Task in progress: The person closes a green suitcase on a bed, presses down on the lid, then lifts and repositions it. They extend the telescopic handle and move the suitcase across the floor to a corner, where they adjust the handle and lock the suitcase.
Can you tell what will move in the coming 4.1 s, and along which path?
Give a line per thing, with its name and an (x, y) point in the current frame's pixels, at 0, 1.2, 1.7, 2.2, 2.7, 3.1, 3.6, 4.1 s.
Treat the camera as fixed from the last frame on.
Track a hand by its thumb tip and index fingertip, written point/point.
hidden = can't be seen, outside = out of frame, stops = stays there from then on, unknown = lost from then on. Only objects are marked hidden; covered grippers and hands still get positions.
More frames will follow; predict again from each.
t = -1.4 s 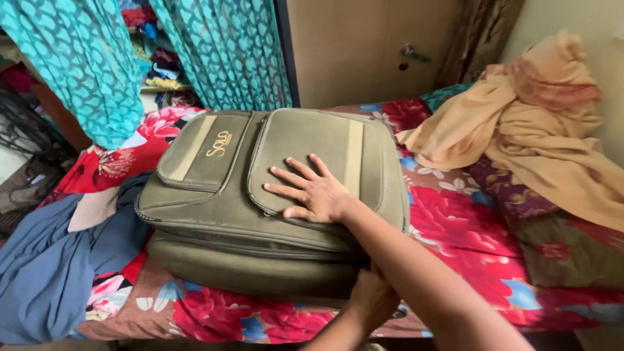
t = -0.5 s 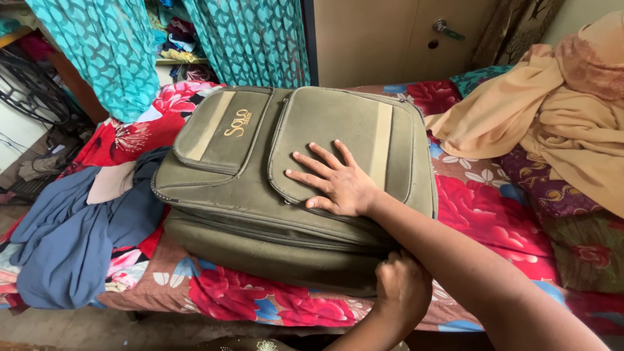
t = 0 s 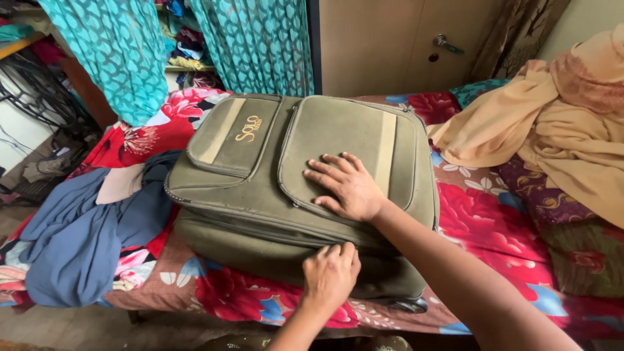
olive green suitcase: (307, 193) (320, 193) (298, 190) (311, 183) (336, 184) (331, 177) (346, 183) (343, 187)
left hand: (352, 253)/(346, 257) (330, 246)/(320, 256) (227, 225)/(220, 235) (245, 215)/(243, 225) (274, 234)/(274, 232) (281, 231)/(277, 230) (219, 218)/(219, 227) (202, 209)/(205, 215)
right hand: (315, 205)/(306, 172) (288, 218)/(278, 184) (259, 217)/(248, 182) (248, 206)/(226, 188) (199, 203)/(189, 195) (201, 207)/(187, 197) (201, 208)/(190, 196) (196, 178)/(192, 146)

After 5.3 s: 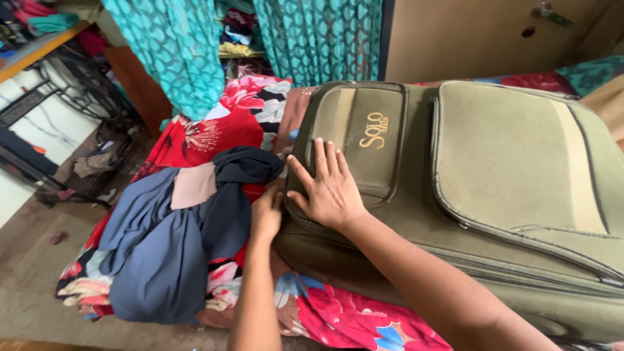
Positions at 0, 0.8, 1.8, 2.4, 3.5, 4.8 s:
olive green suitcase: (453, 200) (443, 208) (439, 175) (436, 177) (441, 183) (429, 175)
left hand: (278, 193)/(279, 185) (275, 192)/(279, 192) (317, 185)/(317, 184) (300, 181)/(297, 179) (306, 159)/(304, 158) (317, 127)/(316, 127)
right hand: (289, 194)/(292, 153) (285, 206)/(286, 174) (315, 178)/(324, 174) (295, 179)/(306, 172) (318, 125)/(316, 125) (319, 86)/(337, 80)

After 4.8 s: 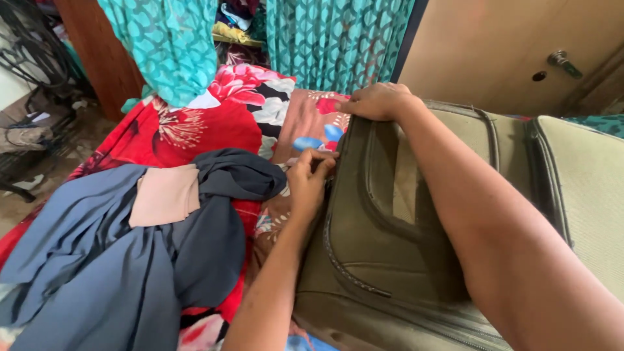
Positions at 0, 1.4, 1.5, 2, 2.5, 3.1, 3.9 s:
olive green suitcase: (473, 234) (479, 263) (479, 264) (439, 267) (446, 277) (457, 268) (465, 281)
left hand: (332, 159)/(331, 159) (331, 110)/(336, 116) (331, 108)/(329, 114) (320, 169)/(317, 153) (526, 162)/(505, 144) (506, 154)/(474, 155) (509, 176)/(486, 153)
right hand: (337, 108)/(353, 101) (348, 97)/(365, 88) (343, 101)/(360, 90) (298, 162)/(307, 134) (522, 175)/(521, 152) (512, 177)/(522, 156) (511, 187)/(509, 159)

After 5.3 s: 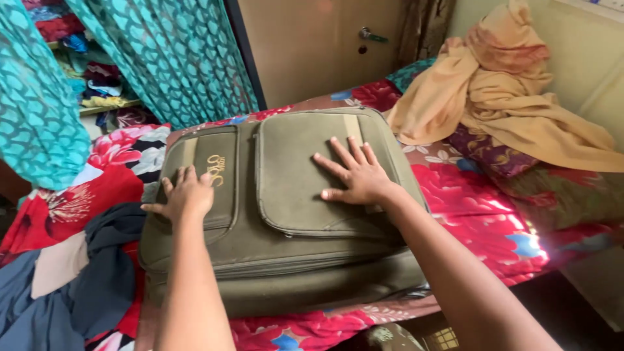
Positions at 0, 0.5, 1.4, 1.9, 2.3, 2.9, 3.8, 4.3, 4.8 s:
olive green suitcase: (283, 214) (287, 214) (279, 226) (280, 211) (309, 151) (320, 138) (318, 158) (315, 163) (312, 151)
left hand: (206, 171)/(195, 159) (317, 177)/(298, 147) (349, 145)/(337, 128) (278, 123)/(262, 119) (302, 132)/(289, 123) (302, 135)/(289, 110) (303, 129)/(292, 111) (334, 172)/(336, 117) (315, 173)/(330, 119)
right hand: (322, 192)/(318, 152) (340, 214)/(334, 178) (360, 158)/(361, 136) (348, 132)/(355, 109) (332, 120)/(347, 110) (304, 136)/(304, 103) (319, 147)/(294, 109) (347, 159)/(332, 104) (348, 164)/(329, 111)

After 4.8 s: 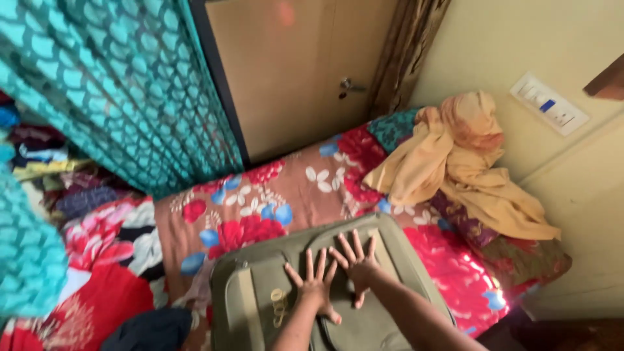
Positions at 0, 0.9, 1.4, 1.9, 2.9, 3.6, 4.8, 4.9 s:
olive green suitcase: (327, 297) (329, 278) (342, 281) (348, 322) (343, 261) (337, 266) (351, 290) (355, 292)
left hand: (337, 327)/(335, 259) (290, 296)/(268, 275) (288, 283)/(268, 263) (321, 277)/(306, 265) (372, 260)/(373, 246) (332, 235)/(321, 225) (348, 299)/(331, 271) (338, 306)/(318, 281)
right hand: (360, 307)/(331, 247) (315, 324)/(282, 280) (316, 314)/(277, 268) (377, 281)/(375, 248) (372, 259)/(371, 237) (342, 241)/(334, 221) (351, 310)/(337, 272) (348, 320)/(330, 280)

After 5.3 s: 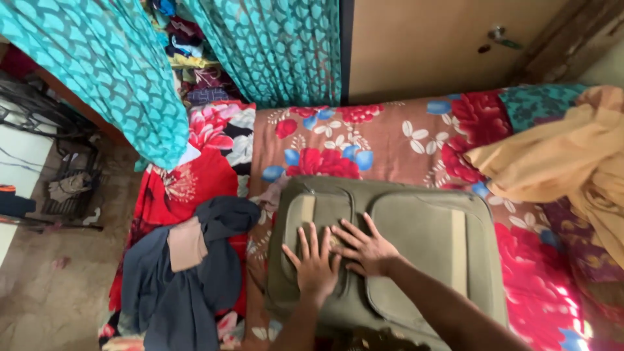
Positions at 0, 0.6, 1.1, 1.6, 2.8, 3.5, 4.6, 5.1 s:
olive green suitcase: (385, 265) (366, 252) (375, 285) (390, 210) (401, 271) (391, 244) (367, 263) (384, 258)
left hand: (338, 251)/(325, 226) (327, 255)/(313, 228) (369, 214)/(359, 195) (395, 215)/(391, 193) (462, 275)/(474, 246) (448, 271)/(462, 244) (286, 257)/(269, 236) (276, 252)/(268, 246)
right hand: (347, 269)/(330, 245) (336, 267)/(320, 246) (402, 227)/(422, 202) (396, 216)/(411, 193) (465, 268)/(482, 243) (451, 264)/(470, 239) (279, 257)/(296, 255) (280, 251)/(297, 266)

